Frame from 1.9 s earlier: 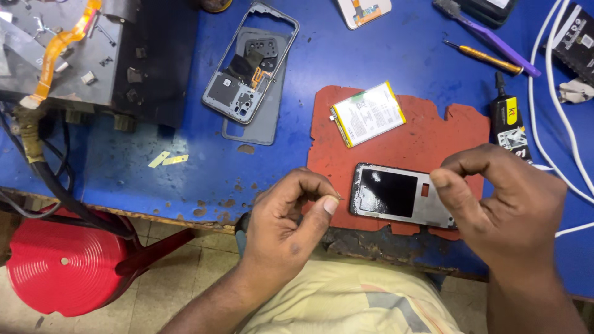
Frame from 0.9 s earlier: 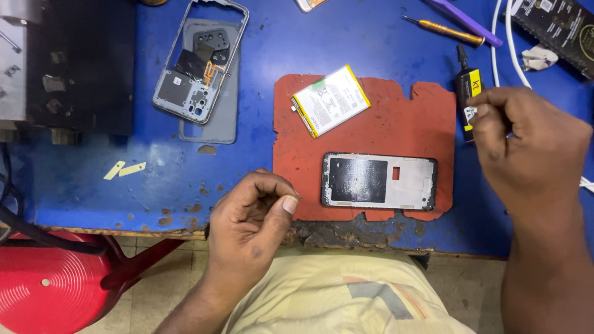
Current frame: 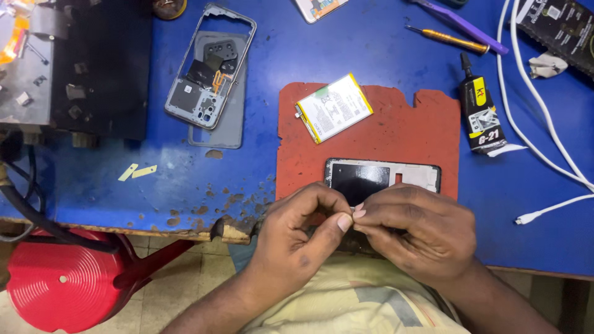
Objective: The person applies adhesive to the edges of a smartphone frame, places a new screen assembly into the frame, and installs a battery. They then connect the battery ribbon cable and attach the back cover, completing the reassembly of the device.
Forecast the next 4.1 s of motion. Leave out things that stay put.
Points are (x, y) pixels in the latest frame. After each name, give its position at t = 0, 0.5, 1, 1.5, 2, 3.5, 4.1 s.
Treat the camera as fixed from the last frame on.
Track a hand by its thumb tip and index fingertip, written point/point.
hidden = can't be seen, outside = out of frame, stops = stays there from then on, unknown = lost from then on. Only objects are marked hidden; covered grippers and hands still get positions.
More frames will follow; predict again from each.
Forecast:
left hand: (344, 220)/(343, 218) (350, 225)/(361, 216) (340, 233)/(343, 232) (347, 251)/(342, 248) (344, 249)/(340, 250) (286, 205)/(284, 198) (285, 203)/(284, 195)
right hand: (358, 222)/(365, 211) (361, 217)/(370, 212) (364, 254)/(355, 237) (364, 246)/(359, 233) (370, 242)/(366, 231) (351, 187)/(343, 174) (341, 191)/(323, 176)

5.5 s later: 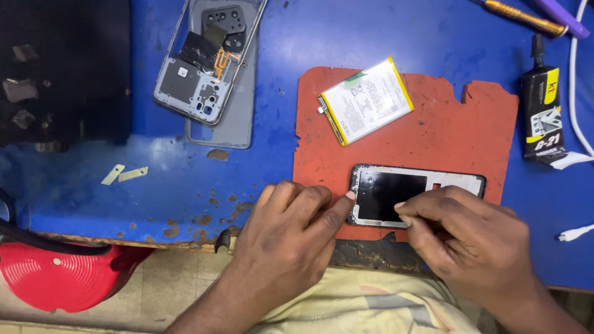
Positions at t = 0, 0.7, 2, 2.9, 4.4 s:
gold precision screwdriver: (520, 16) (520, 16) (520, 16) (589, 123) (427, 230)
left hand: (330, 232)/(349, 200) (329, 230)/(349, 198) (323, 230)/(337, 200) (321, 233)/(335, 203) (318, 238)/(332, 205)
right hand: (410, 214)/(409, 204) (408, 215)/(411, 204) (513, 122)/(515, 111) (575, 175)/(562, 161) (387, 222)/(402, 211)

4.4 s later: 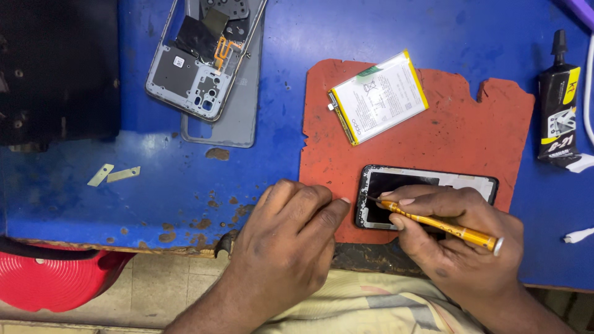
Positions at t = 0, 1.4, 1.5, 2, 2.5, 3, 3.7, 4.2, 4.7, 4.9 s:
gold precision screwdriver: (438, 225) (438, 224) (436, 224) (543, 206) outside outside outside outside (517, 201) (530, 188)
left hand: (325, 234)/(341, 201) (326, 233)/(343, 200) (326, 233)/(343, 200) (328, 227)/(346, 197) (324, 209)/(345, 190) (317, 205)/(339, 191) (319, 191)/(334, 183) (325, 182)/(335, 174) (337, 176)/(359, 164) (348, 167)/(371, 151)
right hand: (398, 217)/(413, 206) (400, 218)/(411, 206) (400, 218)/(412, 206) (504, 205)/(522, 199) outside/(593, 187) outside outside outside (551, 225)/(574, 222) (562, 216)/(587, 211)

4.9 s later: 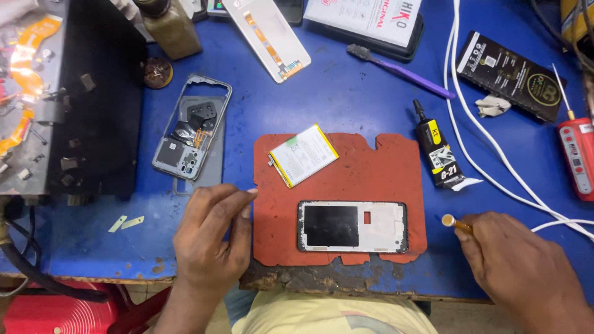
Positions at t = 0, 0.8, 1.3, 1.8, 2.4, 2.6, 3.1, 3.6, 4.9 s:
black and silver phone midframe: (353, 226) (353, 226) (353, 226) (353, 226) (354, 225) (351, 219) (349, 236) (381, 267) (348, 253)
phone screen assembly with orange flex cable: (266, 33) (277, 30) (406, 134) (510, 197) (530, 215) (534, 214) (515, 216) (493, 206) (395, 197)
gold precision screwdriver: (461, 226) (461, 215) hidden hidden (460, 200) stops
left hand: (245, 202)/(250, 189) (280, 41)/outside (375, 160)/(370, 134) (373, 225)/(363, 167) (315, 259)/(312, 189) (332, 259)/(304, 182) (290, 294)/(287, 180) (315, 308)/(311, 212) (293, 300)/(316, 189)
right hand: (458, 238)/(474, 232) (457, 216)/(470, 208) (463, 220)/(433, 188) (531, 289)/(476, 181) (565, 273)/(519, 177) (568, 274)/(523, 176) (536, 202)/(513, 190) (506, 190)/(494, 179) (396, 244)/(387, 212)

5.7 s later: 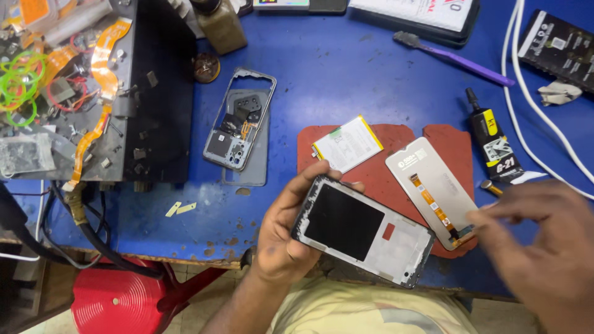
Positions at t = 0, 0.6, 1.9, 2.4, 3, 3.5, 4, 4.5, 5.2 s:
black and silver phone midframe: (363, 231) (345, 223) (352, 248) (339, 205) (337, 211) (307, 203) (305, 207) (306, 209) hidden
phone screen assembly with orange flex cable: (433, 193) (434, 197) (551, 146) (487, 208) (388, 207) (327, 223) (323, 229) (324, 229) (322, 213)
left hand: (296, 250)/(325, 166) (271, 245)/(294, 157) (268, 283)/(303, 171) (295, 243)/(297, 146) (300, 244)/(305, 147) (312, 244)/(315, 147) (311, 247)/(317, 148) (313, 247)/(317, 150) (271, 197)/(300, 144)
right hand: (473, 219)/(492, 211) (445, 228)/(473, 175) (593, 174)/(540, 159) (511, 259)/(524, 179) (414, 261)/(421, 200) (373, 264)/(368, 205) (370, 263)/(363, 207) (367, 269)/(358, 209) (365, 258)/(364, 224)

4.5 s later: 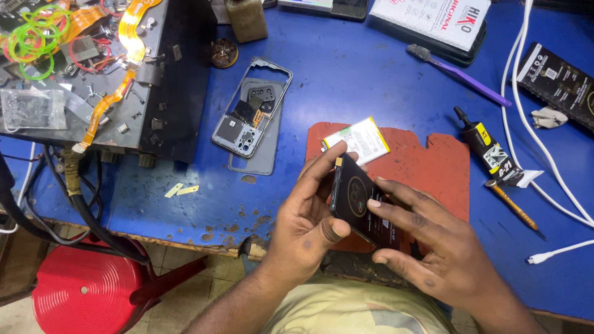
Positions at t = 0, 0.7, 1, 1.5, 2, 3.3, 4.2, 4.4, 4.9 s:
phone screen assembly with orange flex cable: (369, 208) (348, 202) (349, 203) (347, 207) (346, 215) (354, 222) (355, 222) (356, 224) (360, 212)
left hand: (345, 230)/(339, 146) (297, 184)/(318, 141) (297, 180)/(319, 141) (336, 190)/(346, 150) (340, 186)/(350, 160) (349, 196)/(353, 169) (348, 194)/(353, 172) (351, 191)/(354, 170) (334, 193)/(332, 168)
right hand: (375, 264)/(373, 205) (371, 254)/(377, 219) (379, 245)/(375, 219) (371, 254)/(360, 240) (361, 260)/(352, 253) (385, 252)/(379, 236) (384, 250)/(377, 237) (385, 249)/(377, 237) (403, 234)/(402, 213)

